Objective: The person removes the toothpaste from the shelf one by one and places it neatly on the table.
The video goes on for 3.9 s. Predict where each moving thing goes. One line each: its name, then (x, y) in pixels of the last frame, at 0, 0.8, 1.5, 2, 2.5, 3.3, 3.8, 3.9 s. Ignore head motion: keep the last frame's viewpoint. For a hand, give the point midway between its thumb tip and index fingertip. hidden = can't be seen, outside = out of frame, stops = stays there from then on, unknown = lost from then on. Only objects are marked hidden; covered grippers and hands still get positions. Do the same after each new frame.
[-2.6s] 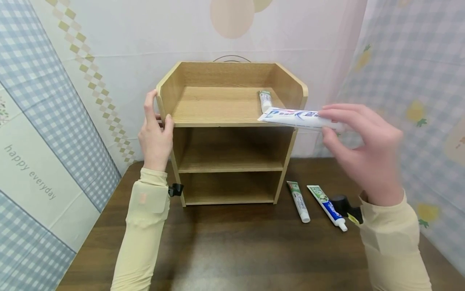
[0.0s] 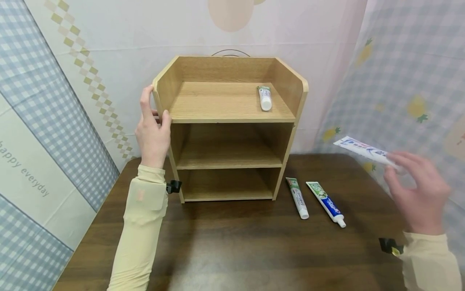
white toothpaste tube with blue lettering: (366, 151) (364, 165) (362, 177) (362, 186) (360, 189) (359, 196) (355, 195) (353, 197)
right hand: (391, 159) (382, 171) (377, 182) (374, 188) (371, 192) (369, 197) (364, 200) (361, 203)

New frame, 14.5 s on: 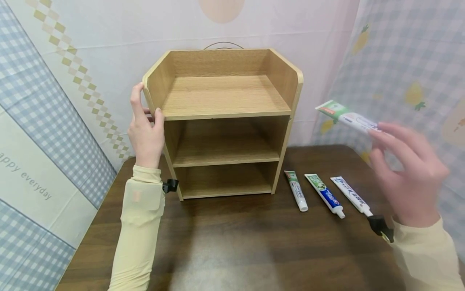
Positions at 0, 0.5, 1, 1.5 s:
green and white toothpaste tube: (350, 119) (363, 128) (367, 140) (374, 151)
right hand: (377, 135) (388, 143) (388, 153) (391, 163)

